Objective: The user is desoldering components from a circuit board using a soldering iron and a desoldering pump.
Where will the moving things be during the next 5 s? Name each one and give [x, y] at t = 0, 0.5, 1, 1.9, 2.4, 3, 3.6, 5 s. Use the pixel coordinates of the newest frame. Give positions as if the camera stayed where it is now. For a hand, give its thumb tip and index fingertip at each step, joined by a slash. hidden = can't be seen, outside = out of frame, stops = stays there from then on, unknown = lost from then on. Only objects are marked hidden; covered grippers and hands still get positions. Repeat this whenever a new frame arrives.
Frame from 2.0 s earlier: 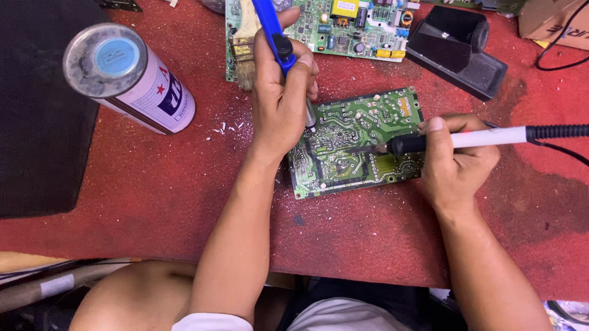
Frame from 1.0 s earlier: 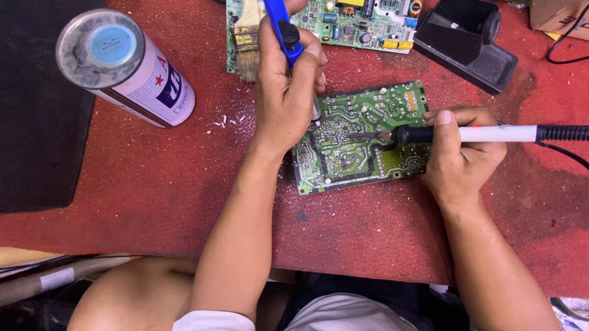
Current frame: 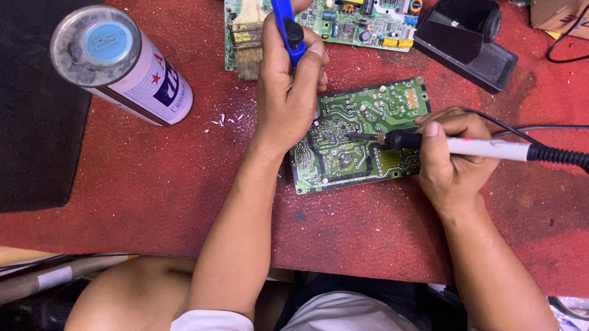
white and black soldering iron: [462, 146] [457, 141] [452, 134] [447, 126] [459, 139] [461, 145] [471, 143] [476, 110]
blue desoldering pump: [296, 48] [291, 50] [298, 53] [302, 58] [303, 59] [304, 60] [311, 62] [301, 61]
left hand: [313, 49]/[310, 12] [310, 43]/[299, 8] [318, 47]/[305, 11] [320, 56]/[305, 14] [322, 58]/[307, 16] [323, 57]/[310, 17] [331, 61]/[318, 19] [323, 55]/[307, 18]
right hand: [433, 123]/[436, 136] [421, 121]/[429, 132] [417, 115]/[426, 128] [408, 116]/[420, 121] [422, 142]/[422, 129] [425, 159]/[418, 139] [439, 159]/[430, 137] [432, 103]/[436, 109]

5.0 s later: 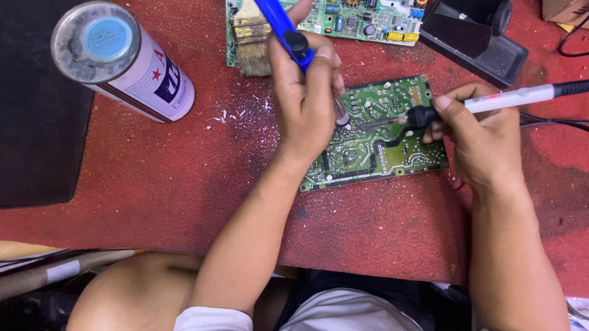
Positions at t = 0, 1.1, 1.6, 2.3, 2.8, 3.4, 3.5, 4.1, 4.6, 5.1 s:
white and black soldering iron: [482, 105] [586, 49] [566, 16] [554, 20] stops
blue desoldering pump: [302, 55] [337, 62] outside [192, 40] [220, 38] [277, 99] [281, 102] [277, 120] [286, 116] [281, 117]
paintbrush with blue-tipped handle: [249, 14] [249, 14] [249, 14] outside [360, 90] [463, 102] [462, 114] [419, 127] [421, 101] [411, 136]
small green circuit board: [368, 133] [368, 133] [368, 133] [368, 133] [368, 133] [358, 129] [360, 129] [354, 131] [368, 127] [362, 126]
left hand: [325, 49]/[308, 11] [359, 68]/[348, 20] [406, 10]/outside [224, 40]/[215, 15] [257, 55]/outside [300, 182]/[280, 46] [299, 183]/[282, 51] [299, 196]/[284, 61] [310, 189]/[286, 60] [302, 189]/[284, 58]
right hand: [437, 98]/[441, 104] [561, 24]/[560, 32] [495, 23]/[490, 81] outside [352, 86]/[352, 92] [450, 83]/[451, 81] [446, 92]/[449, 90] [403, 119]/[407, 117] [454, 96]/[441, 77] [415, 115]/[425, 115]

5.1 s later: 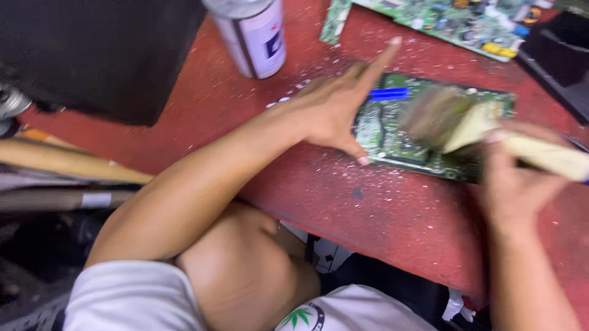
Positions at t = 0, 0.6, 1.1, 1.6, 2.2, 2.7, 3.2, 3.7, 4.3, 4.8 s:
blue desoldering pump: [370, 96] [363, 102] [363, 101] [363, 102] [361, 105] stops
paintbrush with blue-tipped handle: [502, 140] [529, 119] [569, 121] outside [554, 128] [578, 122] [579, 126] outside [567, 122] [508, 111]
left hand: [365, 170]/[395, 40] [364, 172]/[397, 39] [360, 168]/[393, 38] [358, 169]/[390, 40] [357, 167]/[391, 44] [361, 170]/[393, 43] [363, 174]/[396, 47] [363, 173]/[395, 46] [358, 179]/[392, 53] [363, 172]/[394, 42]
right hand: [497, 127]/[508, 129] [501, 111]/[510, 105] [539, 109]/[546, 102] [560, 124]/[566, 123] [516, 121]/[520, 115] [543, 112]/[549, 108] [534, 124]/[543, 113] [579, 121]/[584, 112] [519, 115]/[517, 117] [480, 102]/[485, 93]

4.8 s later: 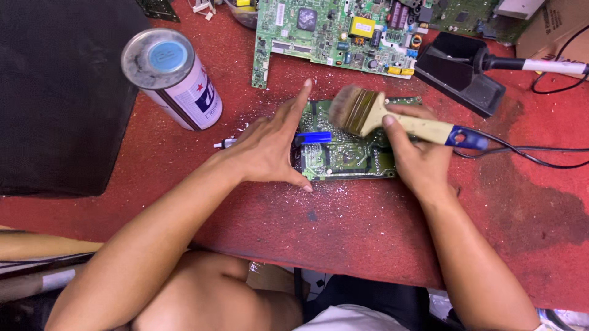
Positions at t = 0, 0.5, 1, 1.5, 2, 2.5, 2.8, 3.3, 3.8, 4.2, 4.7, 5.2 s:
blue desoldering pump: [296, 140] [297, 138] [267, 98] [293, 112] [305, 92] stops
paintbrush with blue-tipped handle: [403, 123] [399, 139] [398, 140] [420, 124] [432, 125] [450, 124] [469, 125] [479, 126] [477, 135] [462, 136] [456, 136] [517, 121]
left hand: [311, 195]/[307, 81] [312, 195]/[306, 79] [267, 114]/[262, 81] [314, 178]/[296, 68] [325, 201]/[315, 85] [320, 195]/[315, 85] [318, 193]/[312, 83] [315, 191]/[311, 84] [314, 191]/[309, 83] [314, 190]/[301, 83] stops
right hand: [390, 117]/[391, 109] [383, 132]/[379, 131] [375, 136]/[376, 133] [406, 114]/[405, 113] [416, 116]/[413, 118] [439, 114]/[437, 112] [458, 119]/[456, 116] [469, 114]/[470, 116] [470, 131]/[463, 134] [449, 131]/[446, 132] [445, 134]/[438, 132] [516, 115]/[513, 113]

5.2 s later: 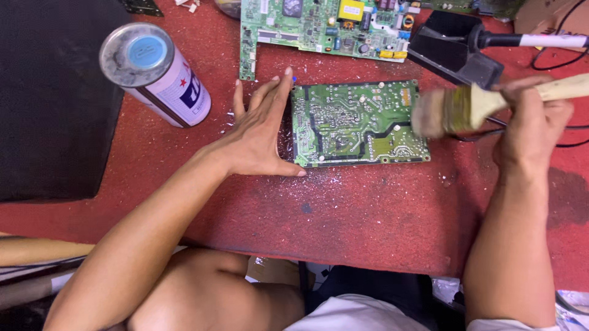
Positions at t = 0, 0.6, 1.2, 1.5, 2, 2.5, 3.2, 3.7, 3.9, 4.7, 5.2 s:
paintbrush with blue-tipped handle: [514, 98] [510, 115] [496, 88] [472, 110] [401, 108] [394, 122] [445, 99] [417, 89] [378, 105] [404, 104] [403, 115]
right hand: [512, 93]/[509, 91] [504, 108]/[502, 111] [495, 72]/[493, 75] [472, 102]/[464, 103] [391, 104]/[391, 96] [380, 114]/[371, 117] [435, 87]/[434, 88] [408, 87]/[418, 74] [365, 105]/[371, 90] [389, 95]/[388, 88] [385, 104]/[382, 103]

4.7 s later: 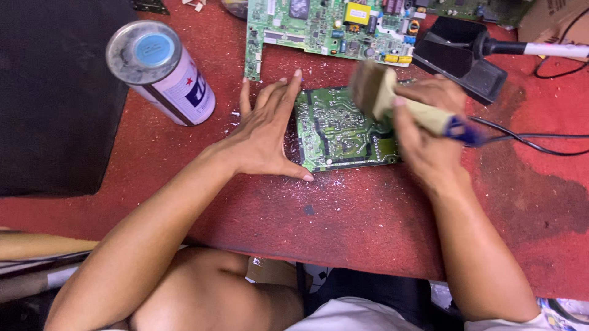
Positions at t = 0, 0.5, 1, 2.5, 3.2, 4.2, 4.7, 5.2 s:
paintbrush with blue-tipped handle: [411, 109] [410, 119] [414, 125] [380, 103] [369, 142] [447, 132] [454, 114] [446, 111]
small green circuit board: [362, 125] [361, 124] [364, 125] [373, 127] stops
left hand: [312, 183]/[296, 73] [313, 185]/[299, 73] [319, 188]/[307, 73] [323, 184]/[300, 69] [322, 186]/[304, 72] [324, 185]/[309, 76] stops
right hand: [397, 99]/[396, 92] [393, 108]/[390, 107] [397, 111]/[391, 113] [367, 96]/[365, 88] [349, 137]/[351, 148] [438, 120]/[426, 128] [441, 98]/[433, 100] [435, 99]/[430, 96]

